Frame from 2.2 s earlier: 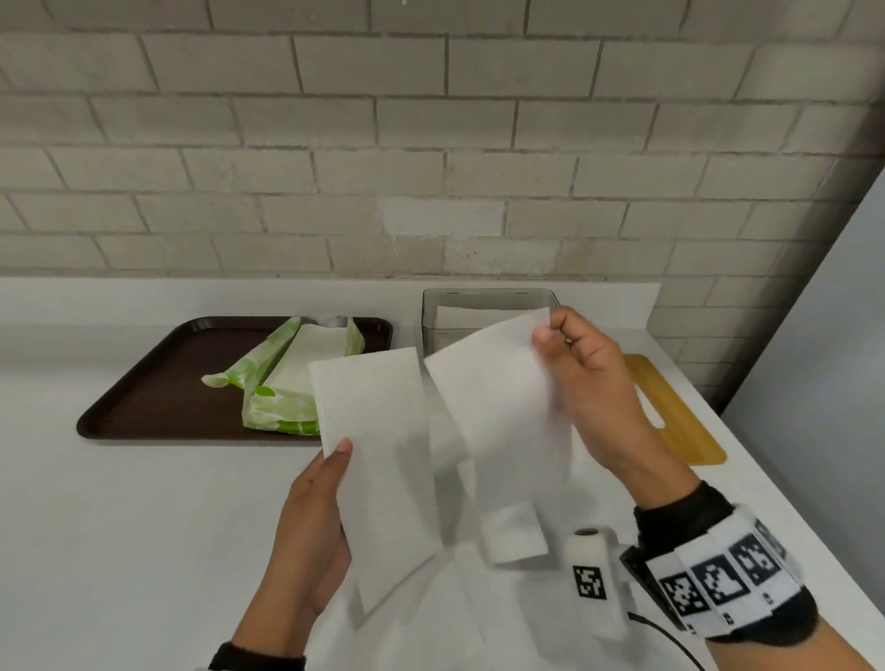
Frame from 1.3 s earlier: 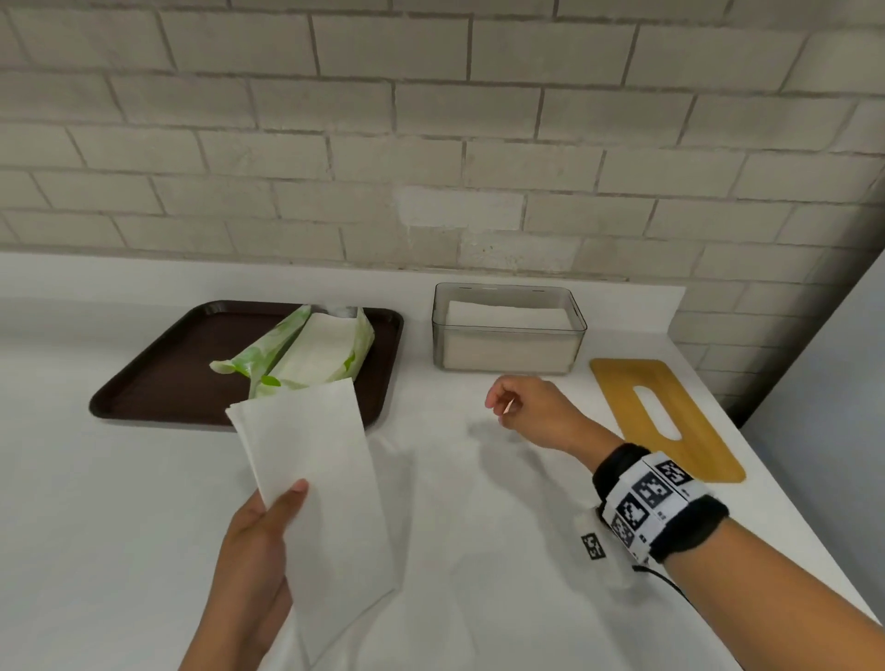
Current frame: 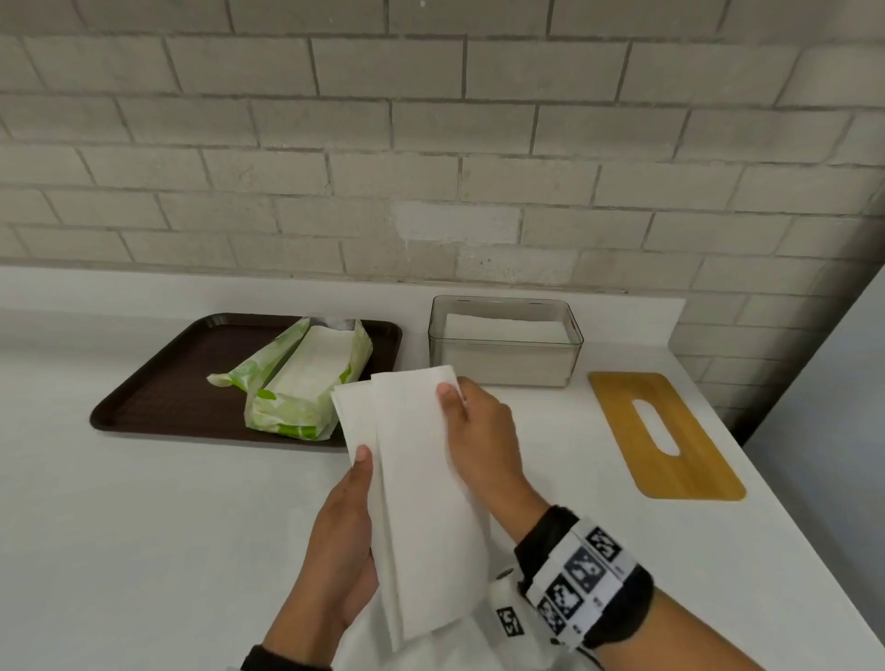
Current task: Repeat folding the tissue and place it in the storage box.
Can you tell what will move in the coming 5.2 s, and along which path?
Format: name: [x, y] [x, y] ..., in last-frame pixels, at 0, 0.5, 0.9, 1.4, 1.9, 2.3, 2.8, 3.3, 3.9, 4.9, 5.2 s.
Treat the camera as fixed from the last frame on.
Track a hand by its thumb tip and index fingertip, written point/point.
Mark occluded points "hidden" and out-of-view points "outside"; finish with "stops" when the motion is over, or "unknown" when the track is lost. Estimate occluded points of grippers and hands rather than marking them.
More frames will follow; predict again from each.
stack of folded white tissues: [408, 501] [356, 513] [316, 514] [412, 482] [490, 490] [498, 472] [481, 491] [499, 522] [506, 552] [279, 611] [334, 573]
white tissue sheet: hidden [491, 485] [438, 480] [565, 398] [502, 500] hidden hidden hidden hidden hidden hidden
white tissue sheet: hidden hidden hidden hidden hidden hidden hidden hidden hidden [426, 474] [504, 457]
left hand: [369, 446]/[407, 444] [343, 492]/[360, 473] [297, 494]/[308, 471] [393, 456]/[405, 439] [475, 450]/[476, 424] [496, 439]/[472, 403] [422, 455]/[410, 430] [414, 533]/[424, 492] [422, 562]/[433, 532] [259, 587]/[271, 577] [304, 547]/[319, 530]
right hand: [442, 381]/[437, 402] [455, 405]/[475, 388] [440, 459]/[466, 428] [537, 357]/[537, 365] [501, 432]/[527, 392] [506, 429]/[528, 395] [543, 512]/[542, 496] [584, 549]/[572, 497] [577, 492]/[579, 477] [442, 489]/[467, 452] [504, 401]/[523, 424]

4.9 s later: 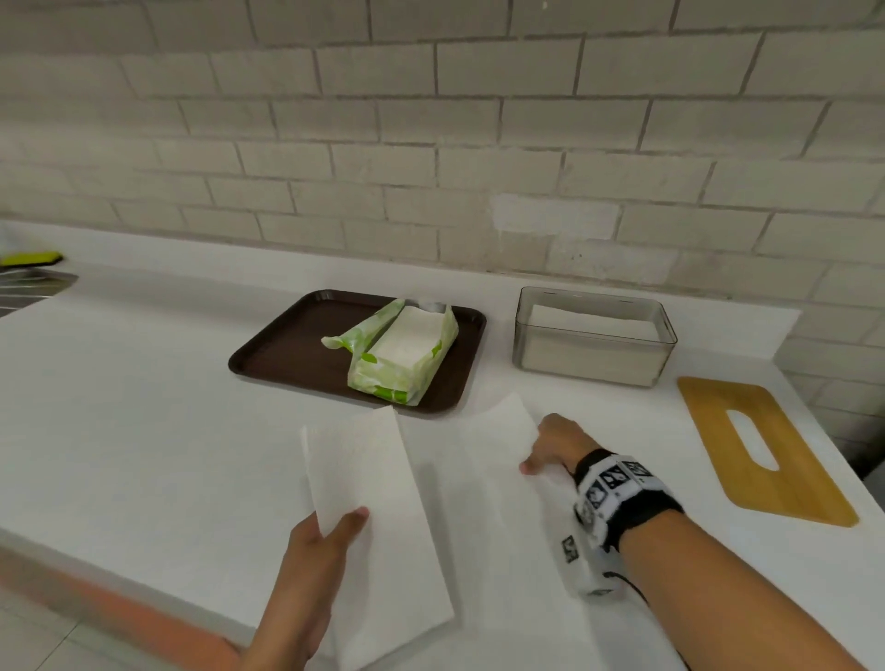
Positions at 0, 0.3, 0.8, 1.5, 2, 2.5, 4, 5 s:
stack of folded white tissues: [378, 533] [424, 512] [477, 482] [434, 457] [485, 466] [491, 492] [537, 444] [595, 510]
white tissue sheet: [503, 450] [588, 436] [488, 471] hidden hidden hidden hidden hidden
white tissue sheet: hidden hidden hidden [552, 524] [592, 446] hidden hidden hidden
left hand: [364, 510]/[372, 504] [400, 485]/[412, 474] [445, 433]/[471, 450] [427, 440]/[434, 428] [469, 452]/[477, 420] [472, 474]/[484, 449] [506, 402]/[503, 386] [529, 502]/[531, 462]
right hand: [518, 464]/[544, 436] [592, 384]/[611, 407] [520, 417]/[523, 449] [570, 483]/[576, 469] [604, 335]/[593, 359] [534, 385]/[524, 382] [568, 487]/[563, 448] [681, 553]/[687, 504]

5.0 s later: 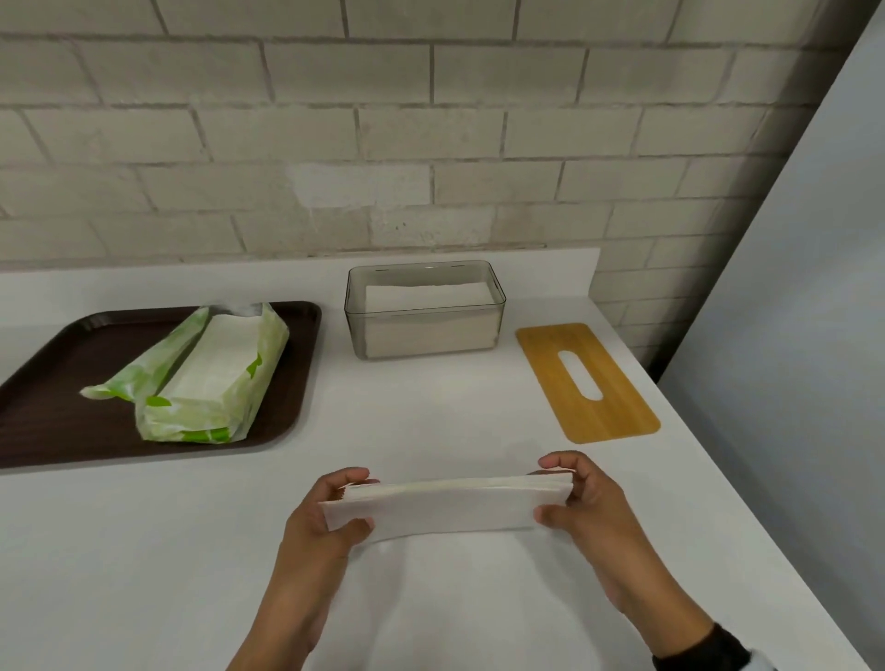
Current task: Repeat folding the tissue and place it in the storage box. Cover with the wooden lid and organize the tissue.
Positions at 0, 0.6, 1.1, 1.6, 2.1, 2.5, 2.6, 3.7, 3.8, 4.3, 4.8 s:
stack of folded white tissues: [449, 506] [460, 497] [439, 420] [440, 415] [434, 433] [443, 463] [442, 464] [435, 414] [430, 356] [425, 290] [439, 485]
left hand: [382, 522]/[376, 478] [415, 529]/[414, 517] [429, 412]/[416, 382] [436, 432]/[417, 401] [357, 446]/[348, 417] [361, 487]/[372, 459] [362, 493]/[377, 462] [363, 414]/[338, 381] [361, 363]/[352, 341] [366, 289]/[371, 278] [349, 300]/[344, 263]
right hand: [533, 518]/[530, 470] [514, 449]/[503, 423] [455, 403]/[461, 368] [446, 436]/[470, 387] [502, 439]/[509, 420] [518, 456]/[509, 429] [510, 469]/[499, 434] [502, 399]/[508, 357] [494, 346]/[502, 305] [480, 283]/[483, 246] [504, 292]/[479, 276]

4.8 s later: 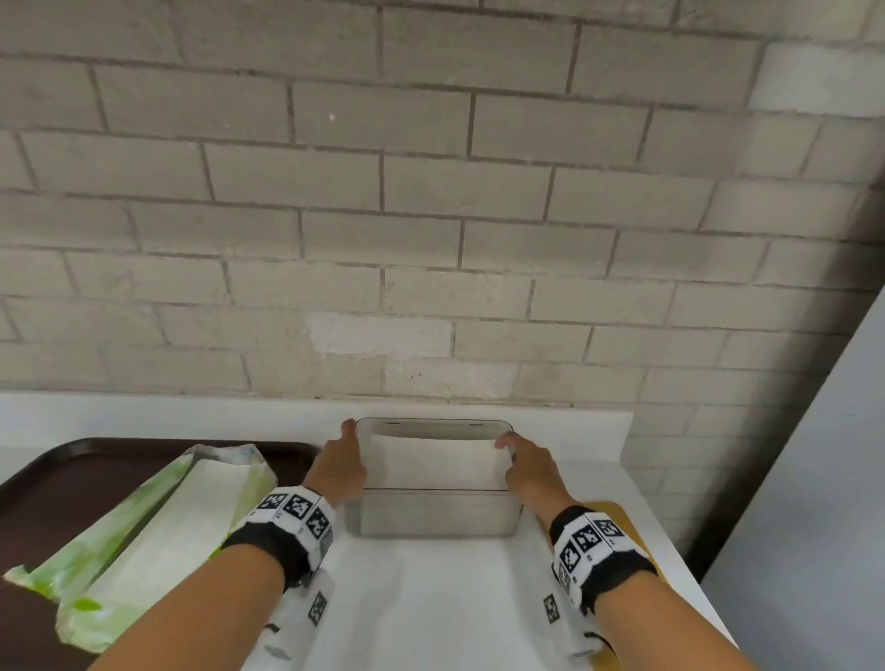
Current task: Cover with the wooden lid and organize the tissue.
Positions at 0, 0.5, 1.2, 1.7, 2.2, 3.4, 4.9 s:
thick stack of white tissues: [177, 533] [177, 533] [177, 533] [177, 533] [177, 533] [198, 503] [203, 533]
clear plastic storage box: [433, 480] outside outside stops
left hand: [349, 460]/[351, 414] outside outside outside [262, 625]/[277, 599] [199, 537]/[198, 509] [212, 586]/[264, 506]
right hand: [526, 468]/[498, 442] outside outside outside outside outside [291, 642]/[350, 518]

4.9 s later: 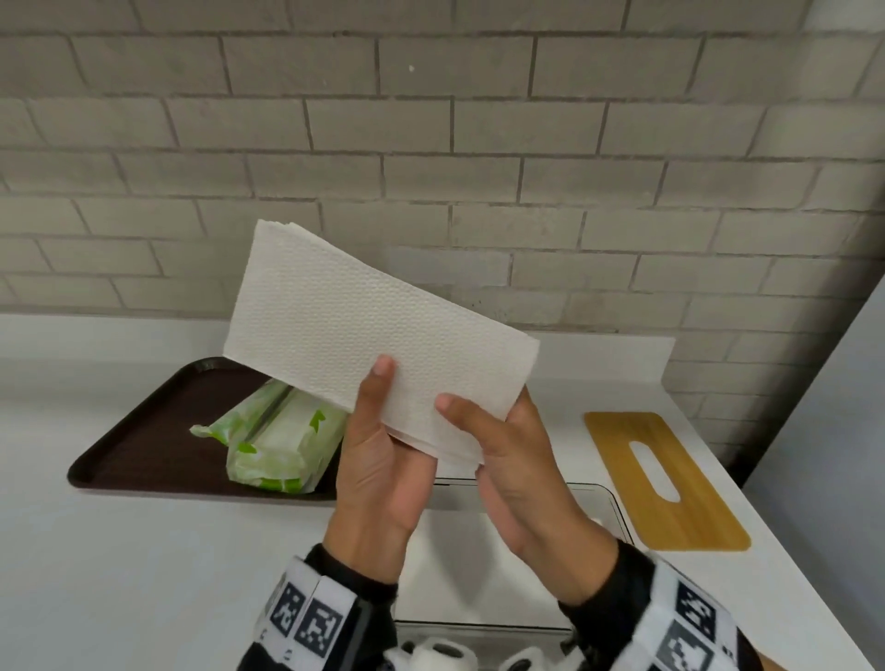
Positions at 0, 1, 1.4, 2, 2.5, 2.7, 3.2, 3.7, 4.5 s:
thick stack of white tissues: [380, 339] [505, 554] [490, 558] [499, 570] [509, 563] [511, 562] [513, 561] [508, 559] [508, 552]
left hand: [397, 358]/[414, 327] [439, 558]/[438, 478] [450, 530]/[447, 455] [484, 605]/[495, 518] [465, 576]/[471, 487] [463, 578]/[472, 489] [472, 551]/[475, 485] [451, 526]/[447, 509] [441, 500]/[448, 469]
right hand: [439, 401]/[461, 352] [587, 549]/[572, 484] [528, 588]/[513, 490] [542, 600]/[506, 521] [562, 559]/[546, 485] [566, 564]/[548, 484] [565, 560]/[543, 481] [563, 530]/[570, 517] [568, 521]/[592, 522]

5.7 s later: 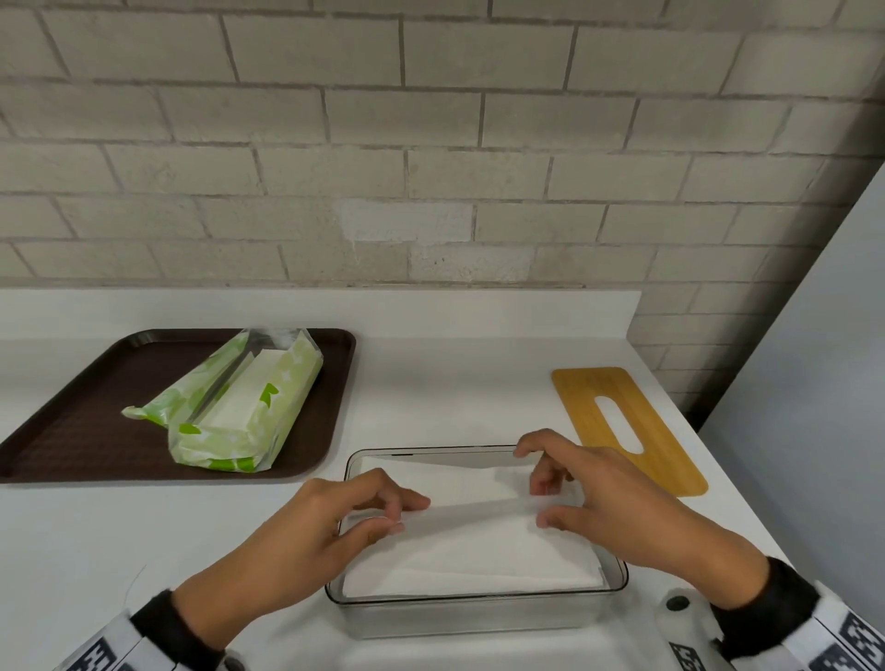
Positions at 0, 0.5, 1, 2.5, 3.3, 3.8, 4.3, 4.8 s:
thick stack of white tissues: [473, 533] [471, 536] [475, 526] [470, 576] [457, 502] [454, 505] [452, 513] [479, 516]
slotted wooden lid: [625, 427] [625, 427] [620, 431] [498, 470] [466, 508] [470, 513] [470, 522] [474, 523]
left hand: [399, 520]/[398, 527] [401, 530]/[415, 534] [408, 525]/[414, 505] [393, 506]/[389, 549] [457, 499]/[483, 478] [457, 493]/[449, 501] [460, 505]/[447, 509] [464, 513]/[445, 517]
right hand: [525, 517]/[513, 471] [539, 473]/[536, 471] [582, 431]/[600, 407] [530, 552]/[488, 485] [478, 595]/[454, 525] [474, 605]/[454, 527] [461, 607]/[443, 521] [550, 508]/[529, 445]

